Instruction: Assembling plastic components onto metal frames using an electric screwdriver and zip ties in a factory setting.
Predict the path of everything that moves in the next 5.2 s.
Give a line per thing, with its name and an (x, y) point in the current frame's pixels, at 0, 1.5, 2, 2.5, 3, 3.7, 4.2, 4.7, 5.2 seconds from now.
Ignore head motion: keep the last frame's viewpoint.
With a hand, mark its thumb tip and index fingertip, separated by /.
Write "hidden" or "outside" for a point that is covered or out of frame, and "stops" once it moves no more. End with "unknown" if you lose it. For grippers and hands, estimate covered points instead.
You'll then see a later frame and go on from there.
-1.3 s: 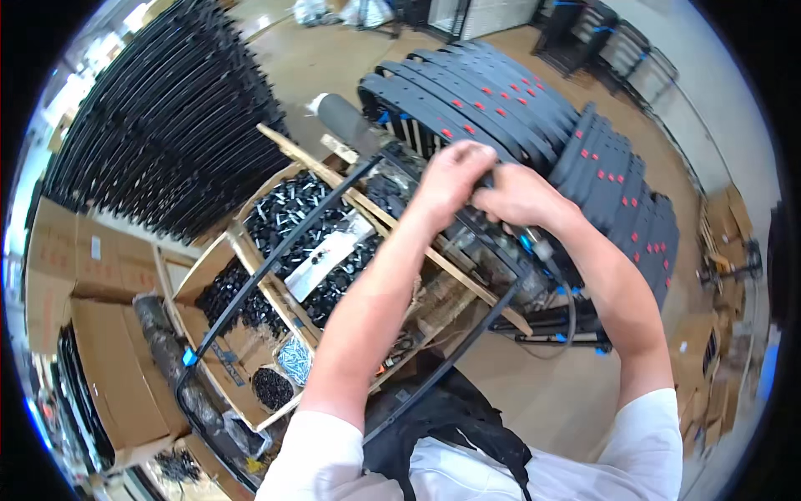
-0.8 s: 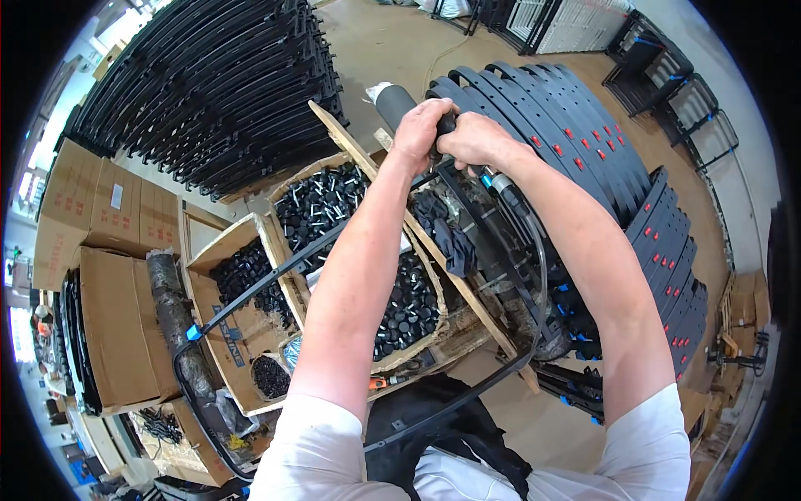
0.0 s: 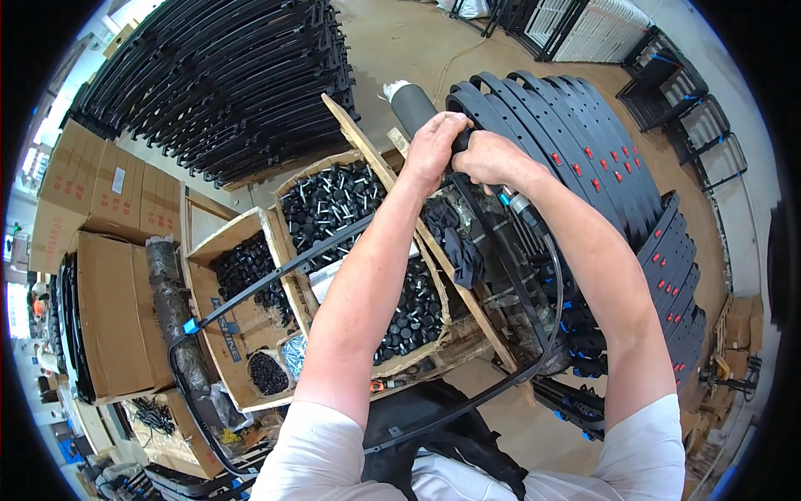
black pneumatic drill with air hose: (464, 145) (261, 248) (260, 249) (260, 255) (258, 254) (340, 437) (379, 479) (387, 473) (385, 473)
left hand: (462, 118)/(470, 122) (245, 223)/(257, 221) (246, 225)/(258, 222) (244, 233)/(256, 232) (245, 230)/(257, 227) (329, 427)/(345, 418) (378, 474)/(389, 468) (386, 469)/(395, 463) (384, 468)/(391, 463)
right hand: (460, 166)/(481, 178) (267, 266)/(290, 269) (265, 268)/(288, 266) (268, 273)/(289, 276) (270, 275)/(281, 272) (344, 454)/(375, 449) (382, 491)/(409, 487) (389, 484)/(413, 474) (392, 483)/(410, 477)

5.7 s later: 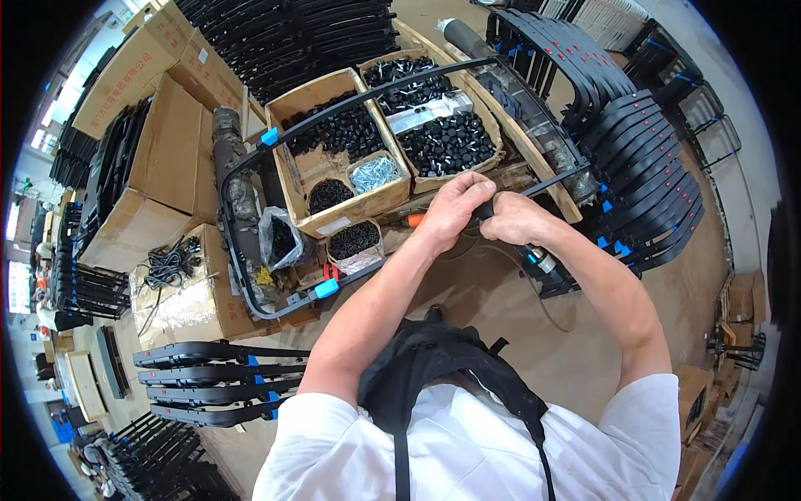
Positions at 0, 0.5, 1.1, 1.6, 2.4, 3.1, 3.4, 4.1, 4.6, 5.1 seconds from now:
black pneumatic drill with air hose: (484, 210) (363, 197) (306, 201) (306, 199) (302, 197) (301, 202) (312, 199) (316, 189) stops
left hand: (490, 185)/(493, 189) (346, 162)/(359, 173) (291, 179)/(292, 197) (290, 177)/(288, 195) (290, 174)/(282, 194) (294, 182)/(283, 199) (303, 179)/(293, 195) (306, 170)/(293, 185) stops
right hand: (489, 233)/(499, 233) (375, 210)/(368, 170) (315, 209)/(305, 182) (314, 208)/(305, 179) (306, 205)/(301, 187) (310, 212)/(304, 193) (322, 208)/(317, 184) (325, 200)/(319, 173) (322, 195)/(313, 170) (323, 198)/(317, 179)

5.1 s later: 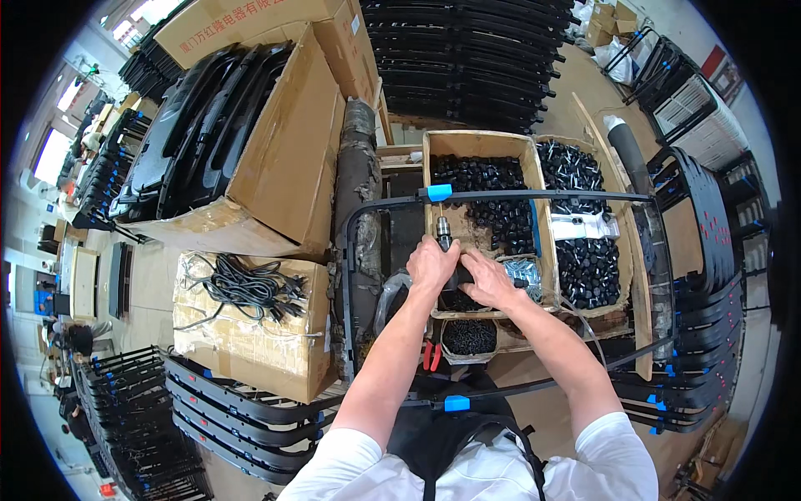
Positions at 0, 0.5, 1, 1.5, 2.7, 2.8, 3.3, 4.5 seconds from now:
black pneumatic drill with air hose: (458, 271) (458, 285) (461, 457) (446, 443) stops
left hand: (457, 243)/(432, 247) (458, 258)/(432, 260) (461, 441)/(453, 439) (443, 422)/(439, 424) (442, 420)/(435, 416) stops
right hand: (463, 287)/(463, 261) (466, 298)/(464, 272) (472, 470)/(470, 450) (455, 455)/(456, 432) (450, 451)/(453, 424) (450, 451)/(453, 424) (449, 448)/(454, 418) (450, 453)/(448, 435)

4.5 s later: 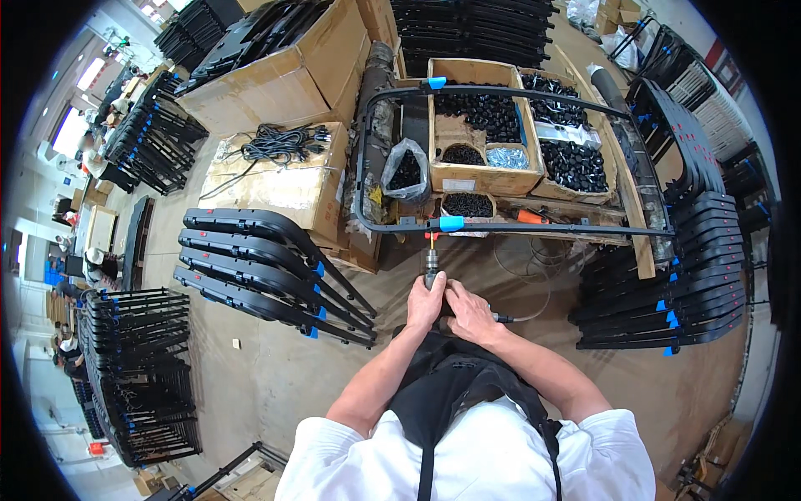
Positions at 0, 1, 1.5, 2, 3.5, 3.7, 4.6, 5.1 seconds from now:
black pneumatic drill with air hose: (443, 302) (464, 303) (463, 297) (463, 297) (595, 233) (593, 232) (598, 230) (602, 229)
left hand: (441, 274)/(432, 283) (460, 275)/(452, 285) (460, 270)/(450, 281) (461, 268)/(454, 279) (556, 200)/(544, 192) (552, 207)/(541, 196) (621, 106)/(617, 105) (622, 114)/(624, 109)
right hand: (449, 319)/(447, 293) (469, 321)/(473, 284) (469, 316)/(476, 271) (470, 314)/(468, 287) (594, 253)/(603, 233) (593, 252)/(600, 235) (581, 184)/(583, 181) (643, 215)/(641, 206)

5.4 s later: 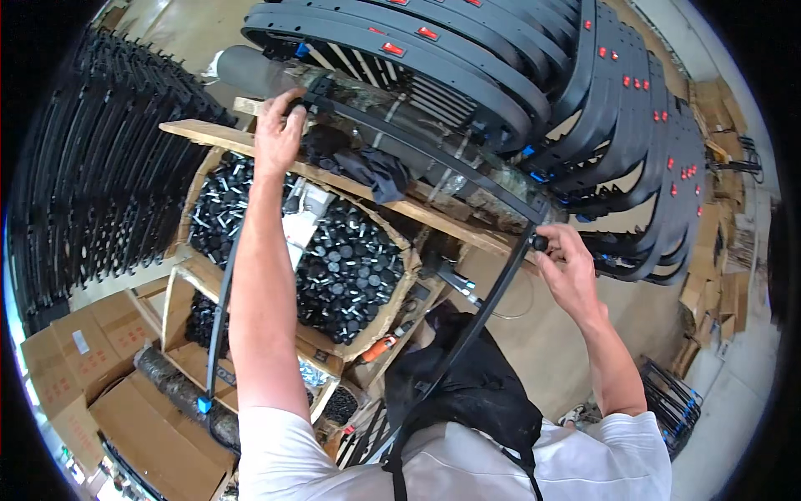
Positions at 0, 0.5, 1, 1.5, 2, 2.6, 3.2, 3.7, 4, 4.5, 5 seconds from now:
black knob bolt: (539, 243) (545, 238) (547, 227) (544, 228) (544, 228) (549, 225) (543, 237) hidden hidden hidden hidden
left hand: (297, 107)/(299, 90) (300, 102)/(305, 89) (303, 98)/(300, 88) (301, 98)/(297, 91) (300, 97)/(295, 89) (304, 100)/(298, 89) (322, 99)/(275, 77) (282, 106)/(256, 86) (316, 90)/(294, 108) (248, 159)/(243, 156) (216, 262)/(208, 251)
right hand: (538, 259)/(538, 236) (546, 251)/(544, 229) (538, 231)/(547, 218) (541, 236)/(557, 219) (538, 237)/(555, 220) (568, 247)/(566, 229) (538, 240)/(556, 236) (536, 233)/(557, 237) (539, 235)/(559, 226) (548, 229)/(564, 226) (252, 232)/(256, 223)

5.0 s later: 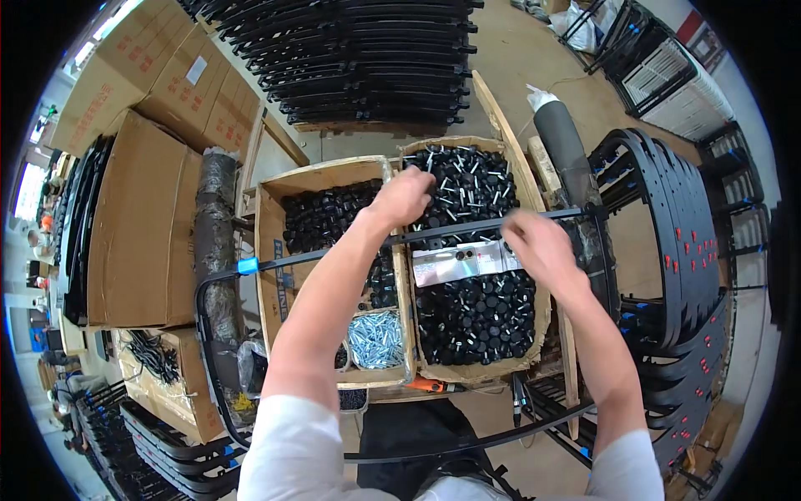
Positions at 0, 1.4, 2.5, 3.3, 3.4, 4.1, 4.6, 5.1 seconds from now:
black knob bolt: hidden (363, 423) (448, 457) (463, 451) (454, 447) (461, 445) hidden hidden
black knob bolt: hidden (414, 218) (406, 202) (414, 210) (405, 212) (425, 201) (436, 215) hidden
left hand: (421, 200)/(422, 186) (361, 428)/(368, 414) (443, 464)/(453, 453) (461, 458)/(466, 446) (457, 457)/(465, 441) (456, 456)/(462, 440) (467, 460)/(467, 442) (460, 457)/(471, 443)
right hand: (508, 236)/(510, 232) (407, 219)/(418, 208) (407, 216)/(412, 201) (395, 212)/(432, 201) (398, 209)/(425, 198) (441, 207)/(443, 200) (431, 202)/(433, 196) (439, 204)/(443, 199)

